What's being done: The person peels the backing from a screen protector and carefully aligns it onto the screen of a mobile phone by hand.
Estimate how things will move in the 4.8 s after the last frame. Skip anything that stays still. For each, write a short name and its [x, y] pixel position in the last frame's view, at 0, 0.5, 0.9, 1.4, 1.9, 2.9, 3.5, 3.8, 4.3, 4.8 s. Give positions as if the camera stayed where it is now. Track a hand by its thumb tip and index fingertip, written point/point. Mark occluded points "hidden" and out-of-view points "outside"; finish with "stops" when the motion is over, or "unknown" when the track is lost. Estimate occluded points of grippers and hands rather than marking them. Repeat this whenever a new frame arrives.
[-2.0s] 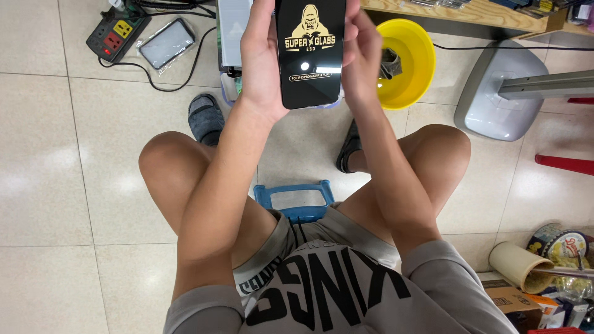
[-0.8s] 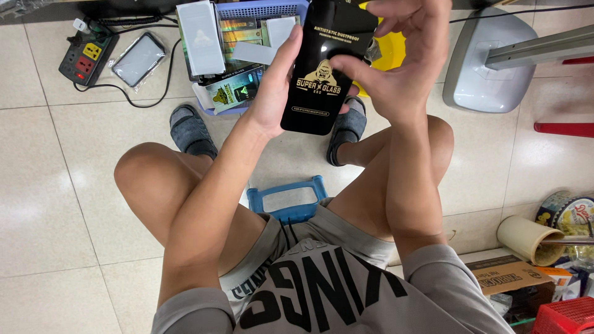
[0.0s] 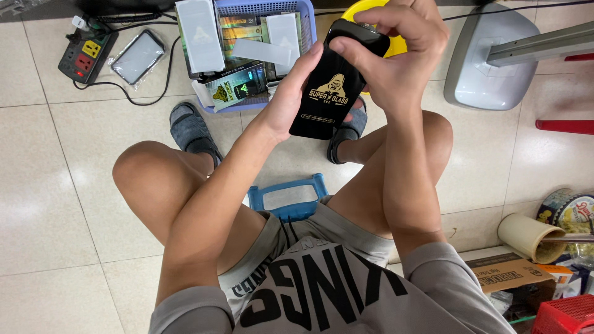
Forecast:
black Super Glass screen protector: [337, 80] [334, 79] [306, 49] [313, 50] [330, 64] [289, 44] [306, 61] [321, 69] [330, 72] [319, 73]
left hand: [319, 45]/[364, 74] [318, 41]/[365, 66] [273, 11]/[333, 21] [283, 16]/[337, 26] [303, 29]/[358, 43] [260, 5]/[283, 8] [294, 28]/[312, 26] [310, 40]/[336, 29] [320, 53]/[340, 55] [318, 57]/[318, 75]
right hand: [332, 33]/[357, 21] outside/[380, 24] [301, 91]/outside [305, 53]/[357, 5] [374, 2]/[382, 21] [313, 91]/[324, 7] [322, 69]/[344, 5] [349, 29]/[352, 8] [364, 7]/[341, 16] [359, 4]/[338, 15]

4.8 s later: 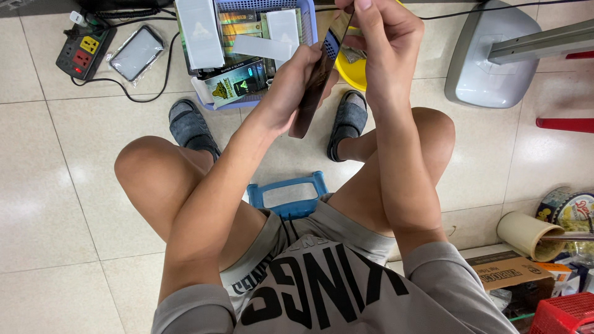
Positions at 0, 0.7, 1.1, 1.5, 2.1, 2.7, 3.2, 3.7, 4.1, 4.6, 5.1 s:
black Super Glass screen protector: [321, 71] [310, 63] [298, 59] [287, 63] [294, 61] [302, 47] [301, 54] [286, 55] [267, 36] [281, 27] [297, 42]
left hand: [320, 54]/[319, 72] [309, 47]/[306, 65] [293, 45]/[294, 58] [290, 42]/[290, 53] [289, 48]/[287, 54] [289, 40]/[298, 49] [300, 28]/[306, 48] outside/[279, 14] outside/[281, 0] outside [276, 4]/[297, 17]
right hand: [363, 0]/[341, 12] [330, 22]/[334, 4] [305, 71]/[297, 30] [274, 114]/[280, 51] [291, 79]/[292, 49] [323, 54]/[314, 37] [272, 97]/[291, 29] [283, 123]/[270, 65] [291, 102]/[286, 54] [284, 95]/[299, 61] [300, 86]/[311, 32]

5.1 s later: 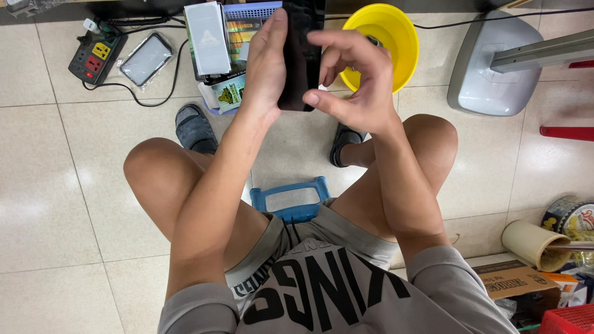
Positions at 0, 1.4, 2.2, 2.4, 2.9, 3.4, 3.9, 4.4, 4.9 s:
black Super Glass screen protector: [302, 48] [326, 58] [317, 51] [321, 53] [337, 68] [346, 77] [352, 89] [332, 55] [321, 47]
left hand: [282, 12]/[302, 25] [291, 17]/[323, 13] [296, 15]/[335, 14] [298, 20]/[337, 15] [318, 33]/[358, 61] [330, 46]/[371, 70] [338, 62]/[380, 89] [296, 28]/[357, 47] [283, 18]/[350, 38]
right hand: [304, 90]/[315, 38] [367, 16]/[371, 19] [284, 109]/[329, 5] [280, 100]/[331, 1] [320, 52]/[356, 5] [370, 12]/[377, 14] [370, 12]/[388, 5] [321, 93]/outside [312, 94]/[366, 3]

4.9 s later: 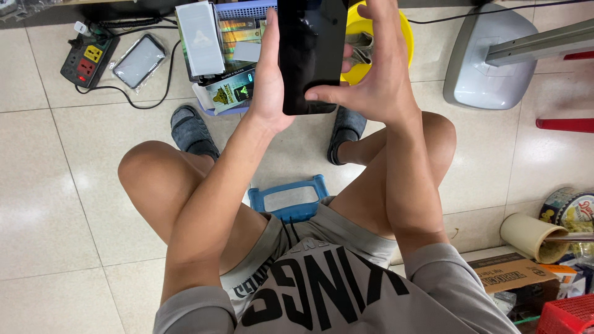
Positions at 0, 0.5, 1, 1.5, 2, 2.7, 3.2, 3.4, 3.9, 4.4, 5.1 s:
black Super Glass screen protector: [312, 45] [330, 58] [334, 64] [338, 63] [339, 26] [380, 42] [365, 34] [368, 33] [371, 35] [373, 38] [376, 37]
left hand: [272, 16]/[341, 35] [295, 26]/[359, 56] [304, 30]/[363, 63] [308, 38]/[364, 68] [326, 50]/[327, 23] [365, 111]/[344, 33] [361, 104]/[328, 32] [360, 105]/[331, 34] [351, 102]/[335, 32] [350, 103]/[340, 33] [343, 102]/[342, 34]
right hand: [305, 92]/outside [359, 17]/[379, 18] [381, 0]/[394, 28] [393, 4]/[407, 21] [333, 34]/[344, 1] outside/[409, 15] outside outside outside outside outside/[353, 9]

